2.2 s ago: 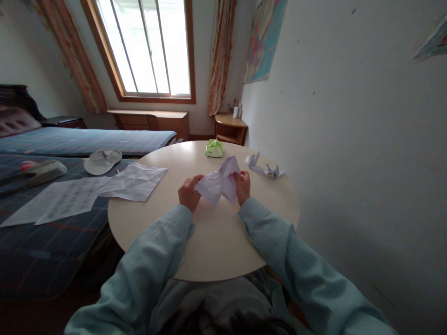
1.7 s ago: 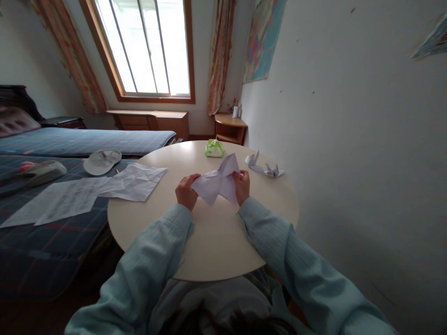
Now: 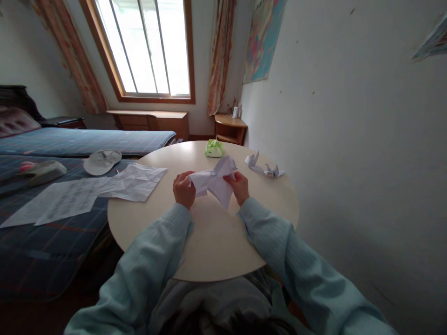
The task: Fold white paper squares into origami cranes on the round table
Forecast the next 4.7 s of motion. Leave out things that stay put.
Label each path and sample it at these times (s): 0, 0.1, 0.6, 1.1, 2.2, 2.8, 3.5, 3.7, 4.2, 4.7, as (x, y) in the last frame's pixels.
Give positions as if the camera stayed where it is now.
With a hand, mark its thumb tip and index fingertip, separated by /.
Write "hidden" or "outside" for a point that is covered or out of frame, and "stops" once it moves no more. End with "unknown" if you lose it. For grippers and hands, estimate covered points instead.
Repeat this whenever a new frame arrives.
creased white paper square: (214, 181) (214, 181) (213, 181) (209, 180) (206, 194) (207, 196) (207, 196) (207, 196) (204, 197) (205, 193)
left hand: (194, 179)/(197, 176) (192, 179)/(196, 176) (190, 178)/(194, 176) (190, 174)/(191, 181) (213, 198)/(212, 188) (210, 195)/(211, 186) (205, 192)/(204, 184) (211, 199)/(212, 189) (196, 189)/(195, 181) (191, 186)/(185, 184)
right hand: (225, 176)/(227, 178) (225, 177)/(227, 178) (227, 175)/(231, 175) (228, 176)/(232, 172) (217, 192)/(211, 184) (211, 198)/(211, 187) (210, 198)/(211, 187) unknown

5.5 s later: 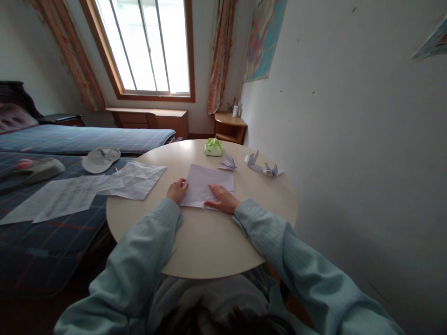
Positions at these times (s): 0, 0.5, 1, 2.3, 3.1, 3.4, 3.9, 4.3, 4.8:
creased white paper square: (208, 187) (207, 188) (207, 188) (138, 165) (143, 175) stops
white origami crane: (228, 164) (228, 164) (228, 164) (228, 164) (228, 164) (228, 162) (215, 169) (207, 174) (212, 171)
left hand: (187, 184)/(187, 182) (187, 185)/(187, 183) (187, 185)/(187, 183) (147, 182)/(155, 178) (165, 181)/(166, 177) (187, 183)/(190, 182) (196, 181)/(199, 177) (202, 180)/(204, 178) (203, 177)/(205, 178)
right hand: (205, 202)/(208, 186) (208, 197)/(207, 189) (207, 197)/(207, 188) (216, 182)/(216, 178) (230, 176)/(230, 169) (229, 172)/(230, 166) (223, 172)/(220, 171) (214, 179)/(213, 178) (217, 176)/(217, 174)

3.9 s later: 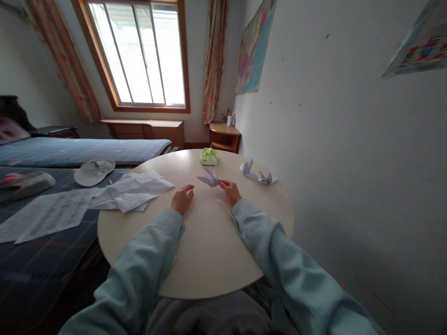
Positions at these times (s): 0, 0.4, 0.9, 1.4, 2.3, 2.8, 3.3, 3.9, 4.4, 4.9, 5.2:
white origami crane: (211, 180) (204, 185) (208, 182) (206, 189) (204, 193) (204, 187) (215, 181) (216, 188) (203, 206) (205, 208) (204, 200)
left hand: (192, 192)/(196, 188) (199, 191)/(201, 189) (200, 188)/(202, 189) (209, 194)/(203, 191) (201, 191)/(203, 190) (204, 187)/(203, 190) (217, 198)/(216, 204) (210, 191)/(214, 205) (193, 183)/(199, 189) (191, 186)/(202, 189) (201, 186)/(204, 186)
right hand: (219, 182)/(216, 182) (210, 190)/(209, 189) (213, 187)/(213, 185) (211, 188)/(211, 186) (208, 192)/(205, 187) (207, 189)/(207, 190) (218, 182)/(219, 186) (219, 183)/(221, 186) (206, 201)/(210, 202) (203, 203)/(202, 204) (204, 192)/(207, 197)

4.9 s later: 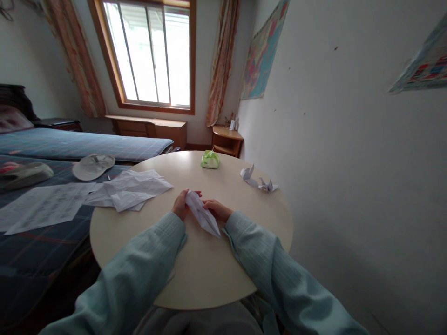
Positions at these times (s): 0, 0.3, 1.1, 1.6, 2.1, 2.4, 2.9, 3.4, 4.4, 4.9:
white origami crane: (202, 213) (201, 205) (204, 192) (204, 196) (204, 198) (203, 198) (203, 198) (201, 196) (203, 194) (203, 198)
left hand: (190, 189)/(200, 192) (199, 190)/(202, 189) (200, 192)/(201, 189) (202, 193)/(200, 195) (205, 197)/(201, 196) (206, 198)/(203, 195) (205, 198)/(203, 194) (203, 196)/(200, 192) stops
right hand: (200, 208)/(199, 208) (203, 196)/(205, 201) (205, 193)/(206, 195) (208, 192)/(215, 193) (207, 195)/(213, 194) (206, 195)/(213, 195) (206, 196)/(213, 194) (210, 193)/(212, 192) (210, 192)/(214, 189) (207, 194)/(212, 191)

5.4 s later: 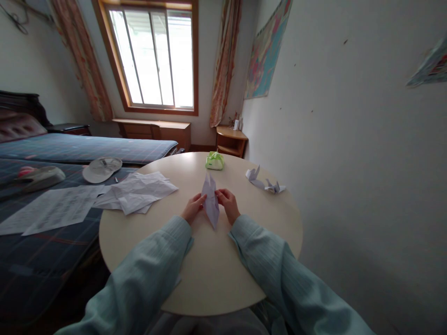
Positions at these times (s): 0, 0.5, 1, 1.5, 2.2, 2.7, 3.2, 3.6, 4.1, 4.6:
left hand: (208, 195)/(210, 195) (208, 197)/(202, 193) (215, 206)/(208, 194) (210, 201)/(207, 194) (207, 202)/(205, 192) (206, 197)/(206, 189) (200, 194)/(201, 185) (206, 197)/(204, 187) (202, 196)/(203, 187) (200, 198)/(203, 197)

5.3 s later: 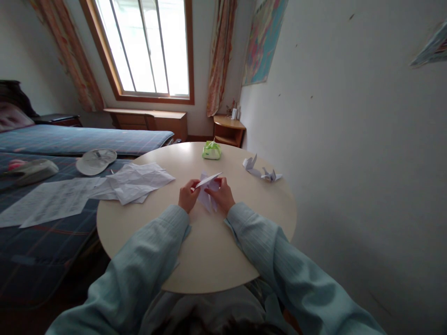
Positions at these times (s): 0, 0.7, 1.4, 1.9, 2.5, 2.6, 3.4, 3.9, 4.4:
white origami crane: (208, 190) (207, 182) (196, 181) (193, 174) (211, 176) (211, 175) (205, 176) (206, 179) (208, 184)
left hand: (199, 187)/(201, 183) (193, 183)/(193, 182) (194, 180)/(192, 180) (196, 180)/(196, 184) (189, 181)/(185, 168) (199, 184)/(196, 171) (200, 182)/(197, 171) (202, 183)/(199, 172) (206, 188)/(205, 176)
right hand: (206, 189)/(215, 181) (219, 179)/(219, 179) (217, 179)/(214, 180) (212, 181)/(214, 179) (223, 178)/(226, 178) (220, 179)/(223, 178) (215, 184)/(211, 183) stops

